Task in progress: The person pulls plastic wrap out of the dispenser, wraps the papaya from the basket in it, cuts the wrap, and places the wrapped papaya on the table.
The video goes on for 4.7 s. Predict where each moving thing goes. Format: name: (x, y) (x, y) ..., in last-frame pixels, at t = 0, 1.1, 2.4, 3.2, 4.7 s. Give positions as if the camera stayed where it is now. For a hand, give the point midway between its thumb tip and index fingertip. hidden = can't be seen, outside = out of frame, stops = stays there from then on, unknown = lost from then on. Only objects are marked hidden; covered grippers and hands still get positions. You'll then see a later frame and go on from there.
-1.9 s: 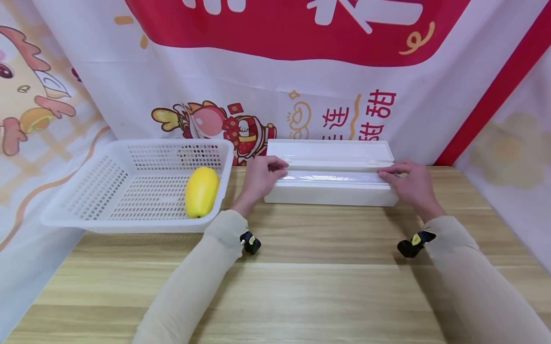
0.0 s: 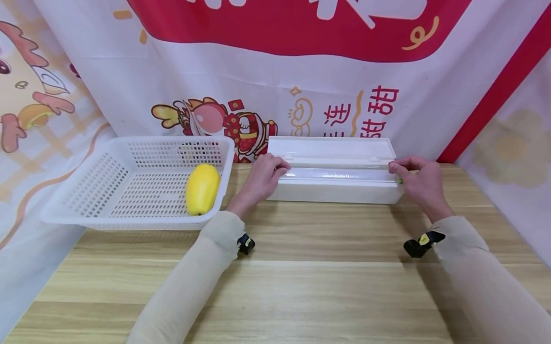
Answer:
clear plastic wrap sheet: (337, 174) (336, 167) (338, 157) (339, 152) (341, 136)
left hand: (284, 169) (282, 154) (279, 134) (278, 125) (275, 97)
right hand: (385, 164) (384, 154) (399, 136) (406, 123) (423, 94)

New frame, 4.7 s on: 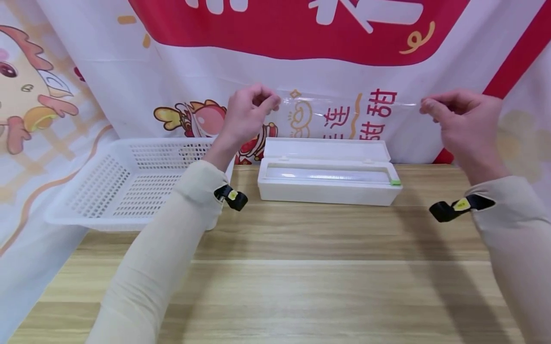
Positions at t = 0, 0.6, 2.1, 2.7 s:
clear plastic wrap sheet: (340, 138) (342, 131) (349, 110) (352, 100)
left hand: (275, 100) (275, 87) (274, 47) (276, 25)
right hand: (419, 97) (427, 83) (454, 41) (471, 23)

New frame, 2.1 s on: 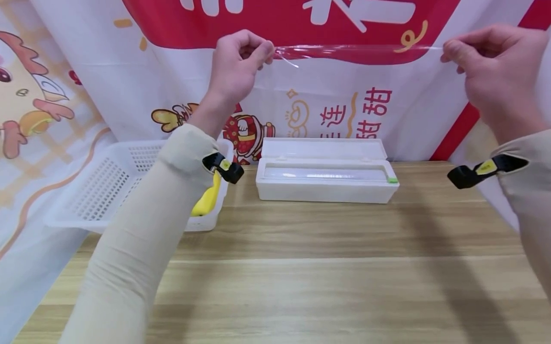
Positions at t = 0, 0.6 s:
left hand: (269, 48) (269, 26)
right hand: (444, 39) (460, 22)

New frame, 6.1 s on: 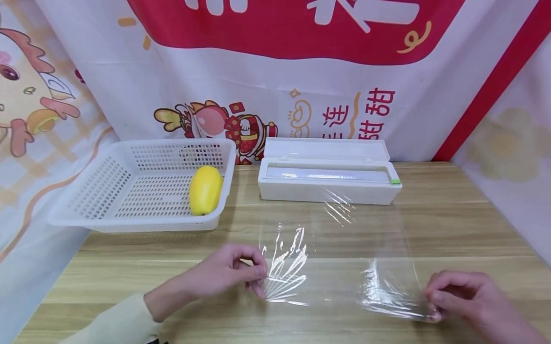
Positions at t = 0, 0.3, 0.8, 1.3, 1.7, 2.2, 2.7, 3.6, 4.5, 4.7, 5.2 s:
left hand: (263, 274) (265, 282) (266, 294) (260, 318) (258, 324) (261, 314) (259, 308) (259, 306) (262, 278) (263, 269) (243, 201)
right hand: (424, 295) (412, 302) (407, 308) (402, 324) (407, 333) (403, 327) (405, 330) (398, 319) stops

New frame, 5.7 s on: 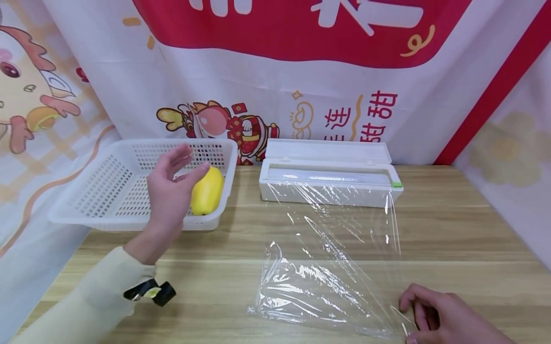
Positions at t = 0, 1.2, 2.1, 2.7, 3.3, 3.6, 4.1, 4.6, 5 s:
yellow papaya: (207, 190) (207, 191) (207, 190) (207, 186) (207, 172) (208, 162) (225, 150) (255, 153) (288, 170)
left hand: (193, 151) (201, 171) (204, 176) (207, 174) (202, 156) (206, 144) (226, 134) (256, 139) (290, 159)

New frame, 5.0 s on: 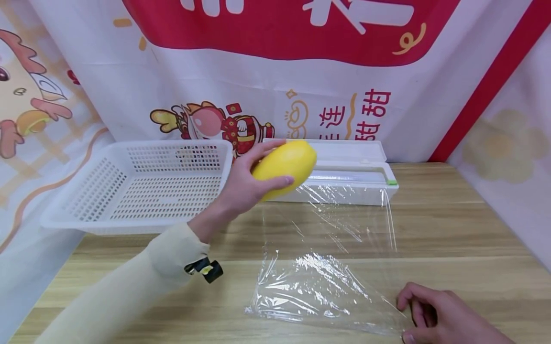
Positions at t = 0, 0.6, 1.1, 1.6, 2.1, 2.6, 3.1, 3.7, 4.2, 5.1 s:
yellow papaya: (283, 169) (321, 206) (328, 230) (329, 237) (327, 240) (328, 242) (329, 243) (327, 243) (326, 236) (326, 236)
left hand: (285, 158) (323, 201) (334, 226) (335, 235) (333, 238) (332, 239) (334, 239) (302, 250) (262, 305) (257, 303)

